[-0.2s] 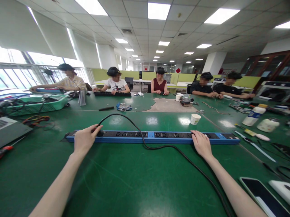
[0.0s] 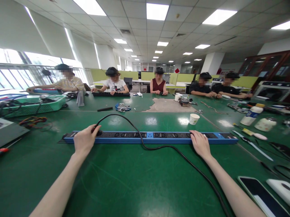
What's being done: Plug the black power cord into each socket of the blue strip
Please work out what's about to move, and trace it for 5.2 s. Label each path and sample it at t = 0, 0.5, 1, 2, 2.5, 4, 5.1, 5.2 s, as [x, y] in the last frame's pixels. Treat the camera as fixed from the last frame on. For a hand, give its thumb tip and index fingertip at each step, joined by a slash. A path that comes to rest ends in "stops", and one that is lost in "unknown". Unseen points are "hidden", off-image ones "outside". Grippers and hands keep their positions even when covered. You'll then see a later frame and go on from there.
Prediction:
black power cord with plug: [146, 148] [146, 148] [147, 148] [147, 148] [147, 149] [150, 149] [146, 163] [147, 163]
left hand: [99, 127]/[96, 125] [102, 128]/[100, 124] [103, 129]/[101, 128] [102, 125]/[100, 122] [109, 129]/[106, 128] [111, 122]/[110, 118] [132, 146]/[137, 137] [134, 148]/[138, 142]

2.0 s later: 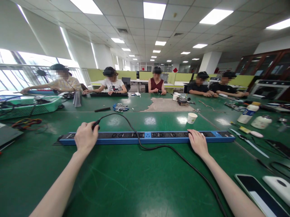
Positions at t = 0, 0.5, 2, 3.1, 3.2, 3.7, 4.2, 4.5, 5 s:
black power cord with plug: [145, 148] [145, 149] [147, 149] [143, 163] [144, 163] [144, 163] [146, 158] stops
left hand: [98, 126]/[96, 123] [106, 130]/[102, 129] [107, 123]/[106, 119] [129, 147]/[134, 138] [131, 149]/[135, 143] [135, 144]/[133, 147] [128, 133]/[127, 133] [127, 133]/[126, 134] [130, 135]/[129, 135]

